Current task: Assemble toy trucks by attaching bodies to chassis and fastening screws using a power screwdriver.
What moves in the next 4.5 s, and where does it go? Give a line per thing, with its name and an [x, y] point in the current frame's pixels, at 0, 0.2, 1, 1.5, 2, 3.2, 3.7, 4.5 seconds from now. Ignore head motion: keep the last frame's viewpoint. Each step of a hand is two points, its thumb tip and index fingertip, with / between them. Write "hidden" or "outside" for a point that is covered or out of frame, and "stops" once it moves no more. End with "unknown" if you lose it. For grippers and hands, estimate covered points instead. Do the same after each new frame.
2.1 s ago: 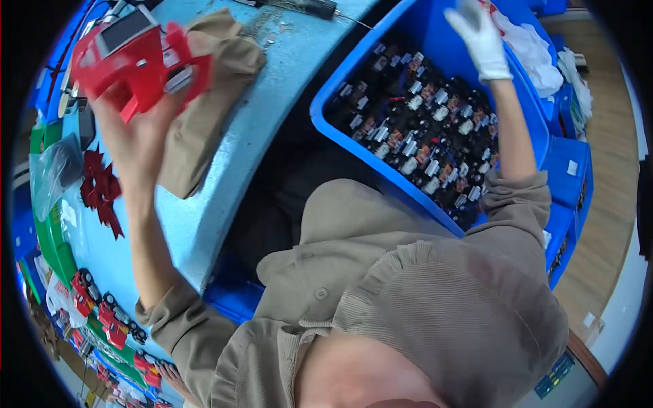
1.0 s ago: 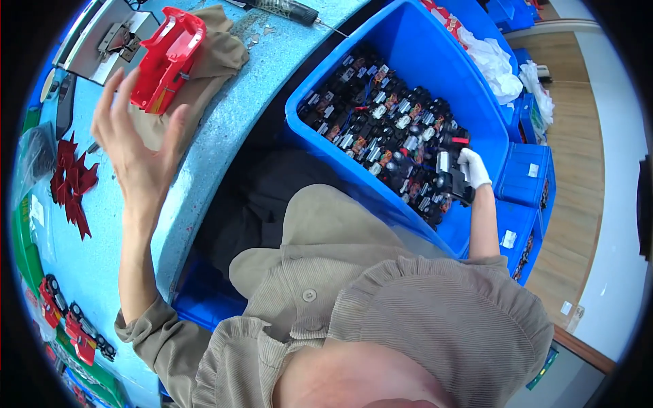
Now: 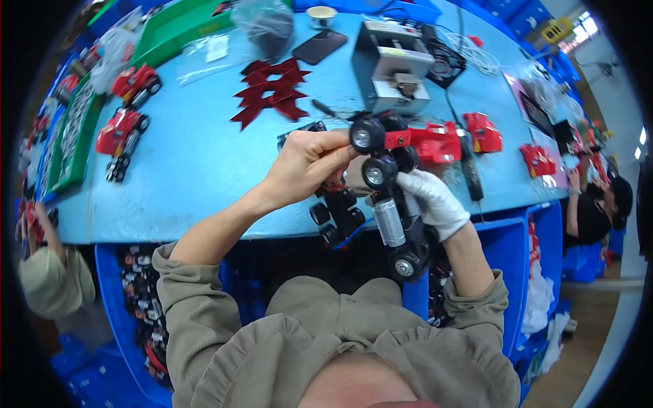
black toy truck chassis: [393, 199] [382, 172] [422, 197] [422, 198] [418, 178] [412, 195] stops
black power screwdriver: [470, 168] [470, 168] [470, 168] [470, 168] [502, 119] [409, 45] [515, 129] [457, 124]
left hand: [353, 151]/[359, 154] [329, 156]/[336, 154] [360, 139]/[363, 133] [402, 137]/[402, 134] [419, 120]/[416, 117] [402, 158]/[409, 148] [408, 151]/[413, 144] [406, 156]/[414, 141]
right hand: [402, 170]/[378, 171] [367, 172]/[339, 185] [427, 210]/[429, 193] [470, 166]/[479, 160] [522, 130]/[523, 126] [478, 29]/[445, 28] [578, 141]/[547, 120] [507, 142]/[463, 109]

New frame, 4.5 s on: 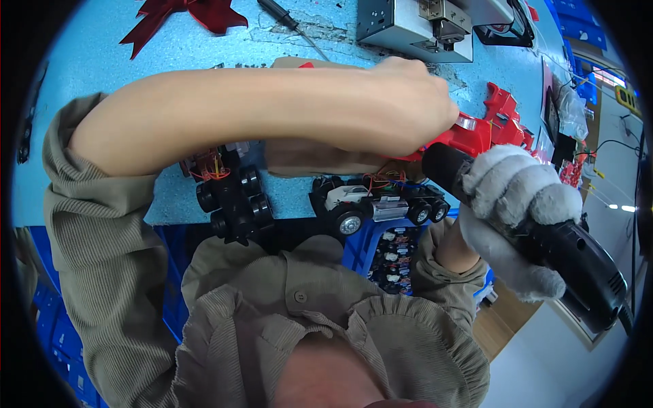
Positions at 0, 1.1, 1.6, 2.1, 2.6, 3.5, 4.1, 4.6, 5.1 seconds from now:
red toy truck body: [449, 138] [436, 144] [429, 144] [440, 164] [453, 215] hidden hidden hidden hidden
black toy truck chassis: [380, 204] [380, 204] [380, 204] [380, 204] [380, 204] [189, 111] [72, 140] hidden hidden
black toy truck chassis: [227, 189] [227, 189] [227, 189] [227, 189] [227, 189] [227, 189] [227, 189] [250, 144] [369, 212]
black power screwdriver: [520, 224] [553, 191] [544, 181] [555, 222] [469, 122] [464, 187] stops
left hand: [397, 140]/[420, 116] [390, 156]/[406, 104] [390, 149]/[402, 104] [385, 148]/[395, 100] [384, 143]/[394, 81] [63, 216]/[35, 210] [61, 123]/[68, 99] [95, 131]/[96, 87] [324, 107]/[334, 98]
right hand: [543, 322]/[549, 212] [592, 279]/[587, 200] [576, 261]/[566, 160] [564, 276]/[565, 194] [463, 144]/[478, 137] [182, 158]/[168, 153] [184, 277]/[172, 256] [287, 210]/[292, 164] [397, 230]/[402, 204]

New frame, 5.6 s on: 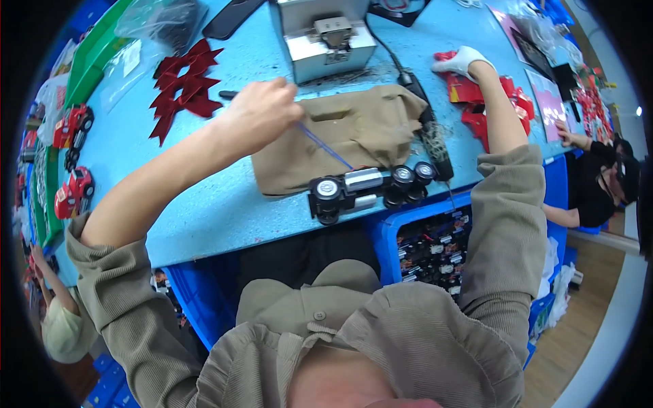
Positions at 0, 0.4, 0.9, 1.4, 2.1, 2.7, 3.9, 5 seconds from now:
black power screwdriver: [428, 131] [428, 131] [428, 131] [429, 98] outside [451, 19] [460, 105] outside
red toy truck body: [459, 78] [452, 57] [375, 118] [379, 117] [377, 119] [369, 117] [371, 111] [346, 120]
left hand: [279, 116]/[278, 115] [286, 105]/[293, 87] [345, 109]/[342, 88] [344, 127]/[340, 122] [348, 140]/[349, 122] [344, 130]/[345, 120] [354, 132]/[356, 117] [347, 161]/[345, 105]
right hand: [439, 61]/[458, 57] [471, 62]/[486, 22] [389, 146]/[396, 72] [429, 133]/[438, 113] outside outside [510, 77]/[489, 36] outside

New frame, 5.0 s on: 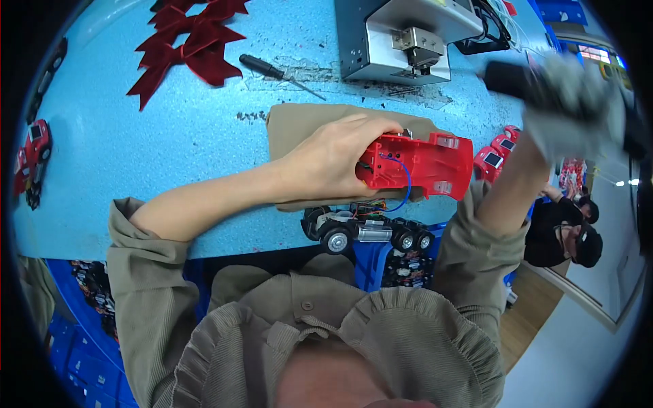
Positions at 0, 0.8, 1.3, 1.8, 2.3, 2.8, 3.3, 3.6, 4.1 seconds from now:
black toy truck chassis: [367, 231] [367, 231] [367, 231] [367, 231] [367, 231] [191, 244] [58, 165] [57, 194] [57, 194]
black power screwdriver: [561, 100] [529, 181] [528, 177] [580, 219] [462, 164] stops
red toy truck body: [413, 165] [413, 167] [399, 157] [423, 193] [460, 332] [164, 344] [28, 167] [40, 203] [40, 203]
red toy truck body: hidden hidden hidden hidden hidden hidden hidden [491, 174] [449, 190]
left hand: [382, 190]/[401, 131] [379, 185]/[401, 131] [384, 178]/[399, 126] [387, 178]/[399, 122] [349, 187]/[396, 150] [184, 258]/[198, 232] [46, 159]/[54, 135] [114, 148]/[124, 108] [434, 203]/[462, 123]
right hand: [605, 99]/[591, 97] [567, 182]/[568, 145] [535, 150]/[552, 128] [579, 181]/[571, 178] [421, 213]/[439, 196] [220, 304]/[205, 308] [419, 205]/[434, 202] [493, 188]/[506, 182] [451, 245]/[458, 241]

